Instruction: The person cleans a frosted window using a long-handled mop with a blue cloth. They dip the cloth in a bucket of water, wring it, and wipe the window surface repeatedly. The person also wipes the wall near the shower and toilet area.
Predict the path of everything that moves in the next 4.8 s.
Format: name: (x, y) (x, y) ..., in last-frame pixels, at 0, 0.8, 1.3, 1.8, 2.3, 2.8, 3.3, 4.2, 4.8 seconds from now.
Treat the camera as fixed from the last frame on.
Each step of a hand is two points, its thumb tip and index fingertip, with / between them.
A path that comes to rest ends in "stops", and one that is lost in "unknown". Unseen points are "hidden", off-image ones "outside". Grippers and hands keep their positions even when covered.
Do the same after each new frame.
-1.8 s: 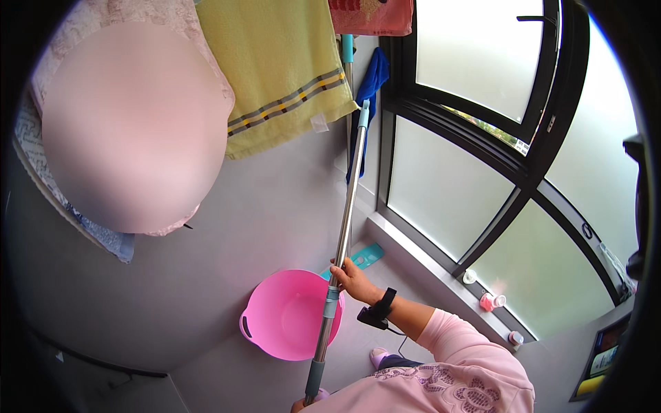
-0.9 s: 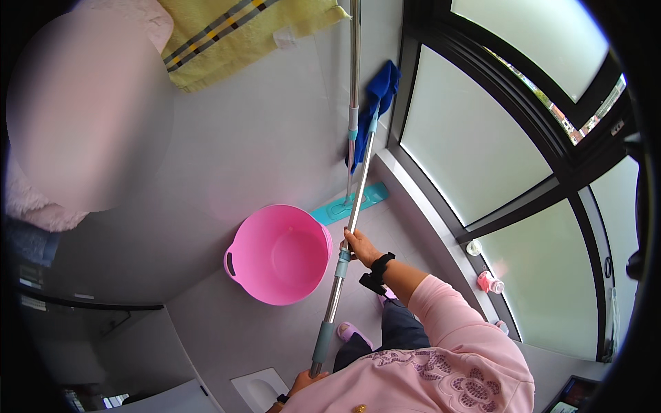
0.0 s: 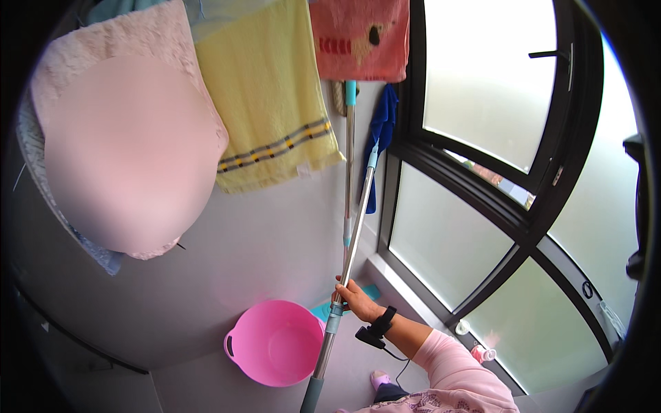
long-handled metal squeegee mop: (351, 253) (358, 104) (403, 50) (396, 20) (381, 20) (369, 65) (369, 146) (384, 18) outside
blue cloth: (384, 122) outside hidden outside outside outside outside outside hidden
left hand: (321, 408)/(310, 405) (340, 344)/(339, 343) (430, 244)/(424, 262) (442, 268)/(433, 279) (430, 278)/(415, 288) (371, 309)/(363, 310) (349, 340)/(343, 339) (386, 245)/(376, 252) (421, 141)/(407, 154)
right hand: (338, 284)/(336, 279) (355, 76)/(349, 81) (380, 21)/(381, 14) (381, 59)/(396, 31) (367, 54)/(384, 28) (355, 101)/(377, 77) (356, 186)/(376, 157) (371, 40)/(389, 28) outside

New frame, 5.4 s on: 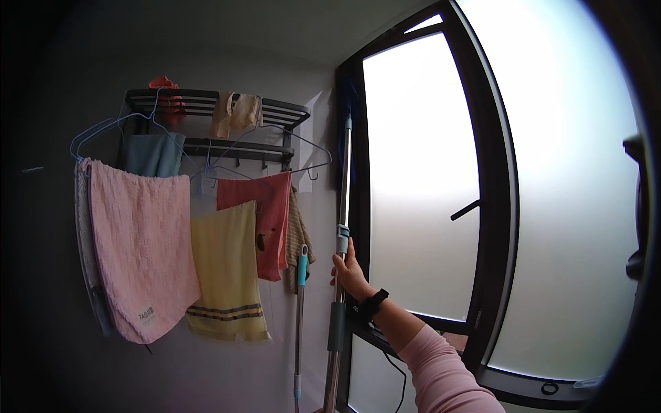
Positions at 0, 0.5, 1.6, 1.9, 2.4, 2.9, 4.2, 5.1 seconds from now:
long-handled metal squeegee mop: (343, 229) (327, 360) (390, 383) (480, 409) (471, 412) (469, 367) hidden outside
blue cloth: (346, 108) (340, 215) (449, 227) (607, 222) (587, 267) hidden outside hidden
right hand: (333, 258)/(351, 239) (299, 399)/(324, 380) outside outside outside unknown

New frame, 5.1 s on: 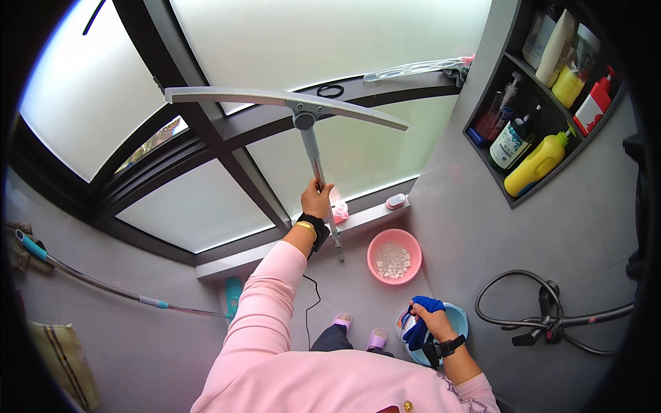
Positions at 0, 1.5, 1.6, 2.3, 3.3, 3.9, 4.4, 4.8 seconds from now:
long-handled metal squeegee mop: (317, 170) (312, 216) stops
blue cloth: (421, 322) (435, 336) (435, 336) (441, 330) (434, 324) (453, 336) stops
left hand: (331, 183)/(323, 185) (427, 317)/(424, 315) (430, 320)/(427, 319) (450, 329)/(437, 325) (433, 337)/(432, 331) (453, 328)/(451, 333) (459, 321)/(462, 330) (454, 337)/(452, 340)
right hand: (414, 305)/(410, 303) (441, 346)/(443, 343) (441, 345)/(443, 341) (455, 341)/(452, 339) (432, 339)/(437, 332) (468, 342)/(469, 339) (464, 327)/(450, 322) (458, 324)/(457, 326)

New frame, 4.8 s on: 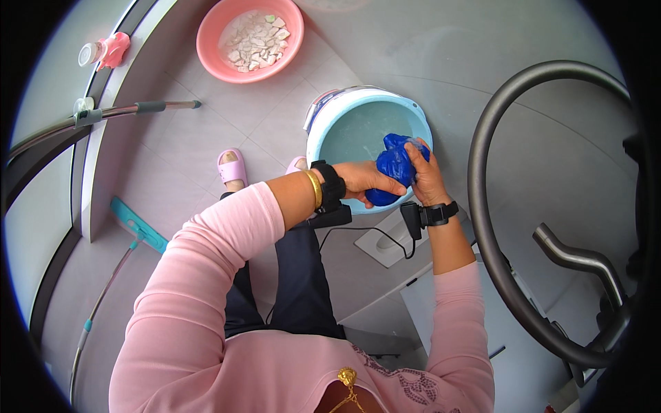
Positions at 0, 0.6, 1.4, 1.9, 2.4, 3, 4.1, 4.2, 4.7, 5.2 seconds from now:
blue cloth: (396, 167) (392, 164) (393, 158) (390, 160) (378, 164) hidden hidden hidden hidden hidden
left hand: (403, 191)/(401, 184) (394, 174)/(391, 180) (393, 188)/(381, 164) (380, 178)/(371, 159) (366, 183)/(363, 146) unknown
right hand: (409, 144)/(407, 144) (433, 144)/(403, 137) (388, 141)/(398, 136) (397, 133)/(394, 144) (403, 142)/(390, 142) unknown

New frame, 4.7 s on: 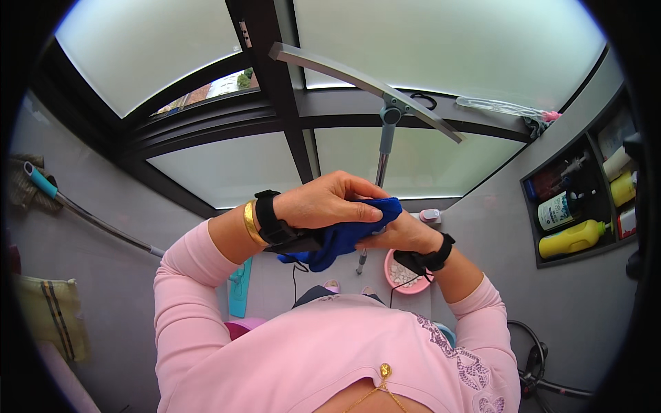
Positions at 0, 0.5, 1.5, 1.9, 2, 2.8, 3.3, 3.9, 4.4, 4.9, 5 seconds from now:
long-handled metal squeegee mop: (384, 157) (384, 157) (384, 157) (390, 235) (385, 251) (395, 269) (404, 259) (379, 246) (384, 237) stops
blue cloth: (341, 235) (365, 223) (357, 122) (316, 158) (315, 156) (356, 214) (410, 198) (367, 210) (368, 200) (365, 207) (360, 207)
left hand: (378, 218)/(390, 206) (356, 215)/(363, 194) (298, 88)/(311, 75) (280, 102)/(275, 70) (257, 67)/(279, 44) (275, 194)/(265, 185) (262, 218)/(257, 202) (254, 202)/(249, 189) (257, 196)/(255, 182) (260, 203)/(262, 189) (264, 198)/(261, 187)
right hand: (359, 247)/(351, 200) (399, 239)/(395, 224) (400, 112)/(393, 102) (412, 154)/(405, 144) (407, 165)/(403, 156) (431, 247)/(431, 230) (504, 146)/(500, 136) (466, 216)/(459, 204) (439, 226)/(431, 216) (476, 177)/(478, 164) (440, 201)/(445, 178)

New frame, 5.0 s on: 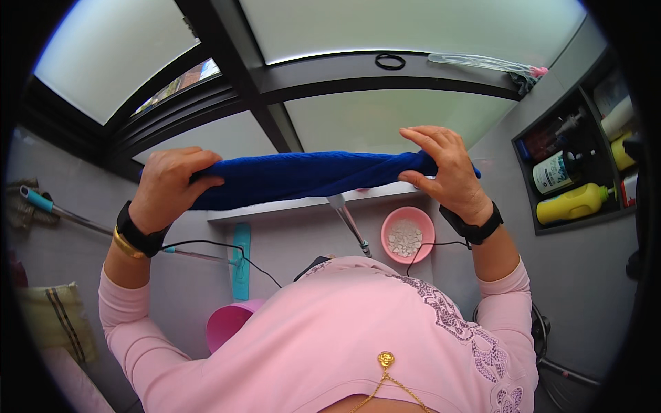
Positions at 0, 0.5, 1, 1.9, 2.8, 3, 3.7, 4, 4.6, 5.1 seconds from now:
long-handled metal squeegee mop: (340, 206) (361, 204) (366, 204) (356, 230) (357, 208) (362, 205) (361, 181) (351, 159) (356, 111) (373, 59)
blue cloth: (315, 174) (287, 156) (274, 154) (268, 216) (315, 166) (296, 161) (336, 124) (345, 76) outside hidden
left hand: (219, 177)/(215, 167) (206, 181)/(184, 145) (189, 185)/(192, 156) (120, 233)/(132, 226) (190, 168)/(176, 162) (186, 162)/(173, 145) (360, 170)/(368, 167) (349, 136)/(363, 135) (362, 74)/(374, 80) outside
right hand: (410, 163)/(412, 137) (414, 176)/(415, 165) (418, 177)/(422, 167) (410, 200)/(410, 186) (419, 180)/(422, 161) (421, 179)/(423, 165) (441, 142)/(473, 83) unknown

